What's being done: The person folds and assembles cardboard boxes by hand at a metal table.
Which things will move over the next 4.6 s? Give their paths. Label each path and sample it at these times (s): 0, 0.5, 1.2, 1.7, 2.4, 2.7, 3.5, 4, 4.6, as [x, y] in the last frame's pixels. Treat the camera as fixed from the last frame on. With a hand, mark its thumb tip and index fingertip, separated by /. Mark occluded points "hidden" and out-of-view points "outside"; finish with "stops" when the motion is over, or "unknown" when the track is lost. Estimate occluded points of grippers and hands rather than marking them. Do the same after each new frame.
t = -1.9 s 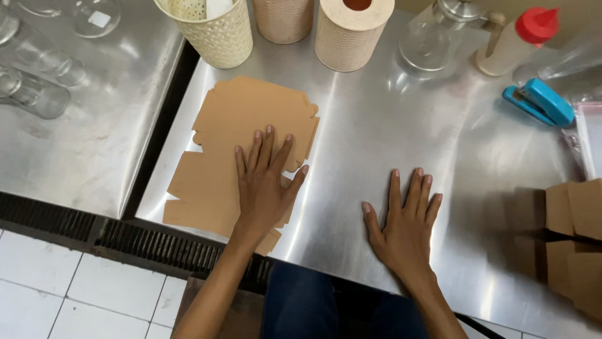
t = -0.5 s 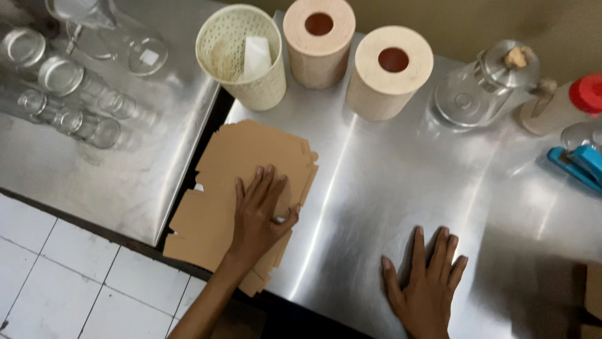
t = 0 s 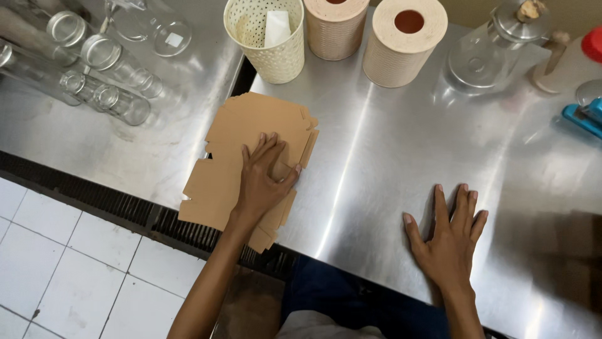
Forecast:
flat cardboard box blank: [246, 168] [243, 170] [233, 178] [248, 178] [249, 176] [249, 178] [182, 193] [409, 211] [443, 232]
left hand: [298, 168]/[287, 145] [281, 162]/[281, 153] [255, 166]/[260, 157] [306, 188]/[295, 164] [305, 172]/[293, 164] [303, 172]/[291, 158] [109, 205]/[110, 185] [332, 162]/[346, 149] [408, 213]/[412, 174]
right hand: [408, 220]/[438, 186] [406, 220]/[438, 192] [407, 223]/[439, 197] [408, 223]/[440, 196] [408, 222]/[440, 196] [409, 222]/[440, 196] [421, 229]/[443, 202] [538, 297]/[481, 245] [501, 267]/[510, 254]

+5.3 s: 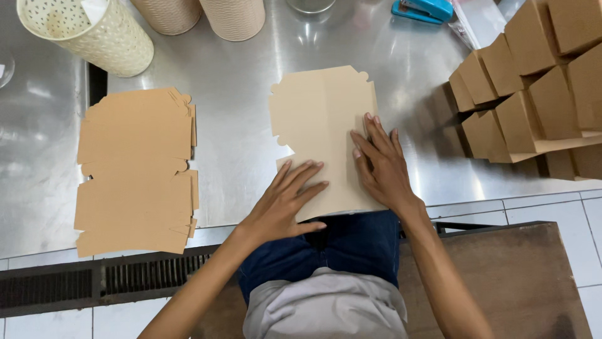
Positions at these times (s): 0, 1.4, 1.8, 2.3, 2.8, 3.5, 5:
flat cardboard box blank: [326, 146] [325, 141] [322, 124] [323, 114] [327, 106] [323, 102] [318, 89]
left hand: [327, 229]/[328, 185] [311, 199]/[317, 181] [315, 177]/[319, 162] [343, 218]/[343, 183] [355, 217]/[340, 165] [350, 218]/[331, 165] [341, 203]/[329, 161]
right hand: [356, 150]/[350, 133] [355, 199]/[352, 194] [355, 178]/[354, 171] [355, 172]/[352, 169] [351, 166]/[346, 162] [346, 182]/[337, 162] [340, 175]/[329, 154]

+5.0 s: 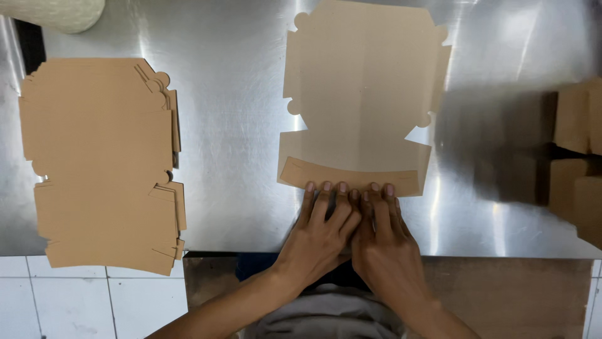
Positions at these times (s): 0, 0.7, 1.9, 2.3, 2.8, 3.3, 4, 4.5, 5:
flat cardboard box blank: [360, 105] [358, 122] [357, 95] [357, 92] [359, 108] [357, 121] [360, 109] [361, 107] [356, 121]
left hand: [360, 243]/[355, 195] [350, 277]/[341, 216] [350, 259]/[343, 185] [354, 263]/[340, 182] [345, 268]/[342, 189] outside [323, 226]/[325, 183] [331, 214]/[327, 183] [311, 191]/[317, 146]
right hand: [368, 222]/[358, 192] [346, 248]/[349, 216] [345, 210]/[345, 179] [343, 209]/[342, 180] [340, 210]/[348, 189] [339, 220]/[347, 198] [344, 208]/[345, 192] [346, 204]/[347, 191] [377, 202]/[388, 164]

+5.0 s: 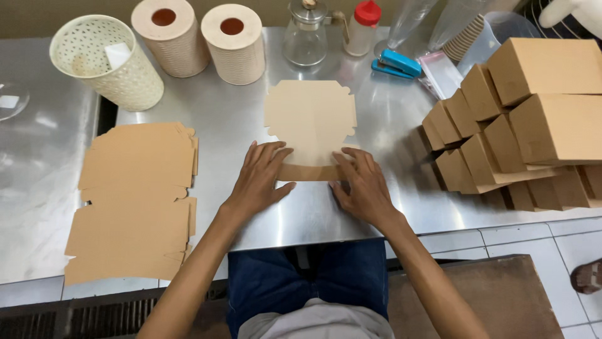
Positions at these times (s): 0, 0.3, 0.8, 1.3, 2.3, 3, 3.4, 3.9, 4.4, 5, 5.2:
flat cardboard box blank: [311, 134] [310, 133] [349, 217] [303, 202] [304, 215] [302, 207] [300, 196] [299, 193] [302, 213] stops
left hand: [291, 186]/[291, 153] [290, 178]/[290, 178] [290, 246]/[287, 246] [280, 150]/[283, 133] [296, 170]/[297, 174] [304, 186]/[301, 160] [305, 178]/[300, 154] [301, 172]/[301, 160] [299, 191]/[301, 166] [306, 197]/[294, 168] [313, 212]/[293, 175]
right hand: [335, 185]/[336, 158] [342, 180]/[340, 176] [433, 220]/[448, 209] [336, 153]/[333, 138] [323, 173]/[321, 172] [310, 188]/[309, 163] [312, 176]/[308, 156] [308, 177]/[305, 156] [319, 168]/[314, 165] [279, 159]/[296, 155] [278, 161]/[298, 155]

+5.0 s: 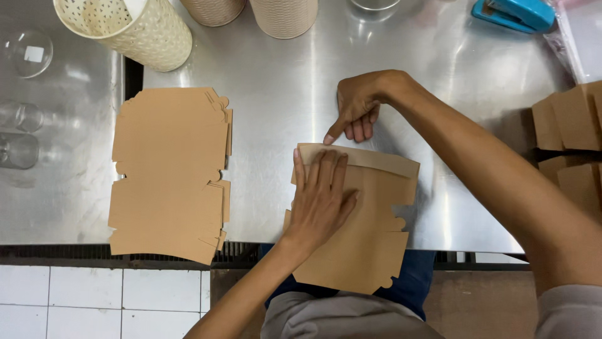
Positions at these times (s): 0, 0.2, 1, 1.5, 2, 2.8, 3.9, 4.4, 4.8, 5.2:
flat cardboard box blank: [350, 217] [348, 220] [348, 202] [351, 209] [351, 210] [350, 213] [350, 216] [363, 204] [594, 116] [341, 137]
left hand: [355, 192]/[345, 158] [362, 214]/[343, 169] [368, 213]/[346, 166] [368, 214]/[351, 168] [367, 214]/[350, 169] [367, 214]/[350, 168] [344, 158]/[344, 151] [348, 130]/[349, 136] [467, 137]/[462, 137] [359, 188]/[368, 179]
right hand: [328, 147]/[349, 141] [326, 148]/[351, 141] [322, 149]/[352, 141] [339, 146]/[361, 140] [348, 148]/[372, 146] [376, 156]/[403, 158] [439, 135]/[431, 136] [455, 146]/[446, 138] [556, 143]/[539, 133] [400, 214]/[392, 205]

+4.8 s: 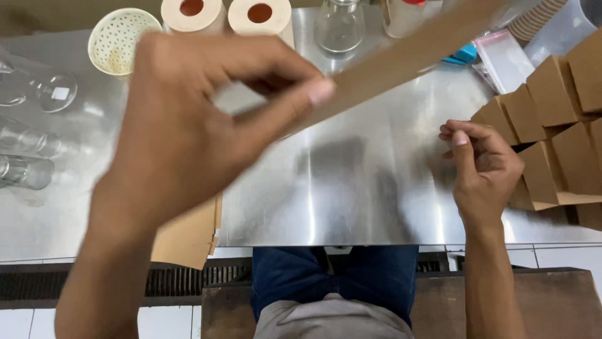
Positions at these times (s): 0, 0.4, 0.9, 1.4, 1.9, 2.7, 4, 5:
flat cardboard box blank: [386, 71] [312, 147] [305, 139] [303, 137] [303, 135] [300, 141] [308, 137] [322, 150]
left hand: [335, 88]/[332, 89] [331, 189]/[338, 182] [324, 183]/[328, 168] [343, 220]/[332, 189] [345, 240]/[330, 187] [343, 240]/[320, 199] [354, 176]/[350, 169] [357, 197]/[360, 195]
right hand: [461, 131]/[450, 126] [364, 206]/[355, 198] [341, 205]/[332, 186] [346, 200]/[344, 177] [344, 187]/[341, 176] [331, 205]/[327, 189] [378, 182]/[378, 163] [359, 198]/[355, 190]

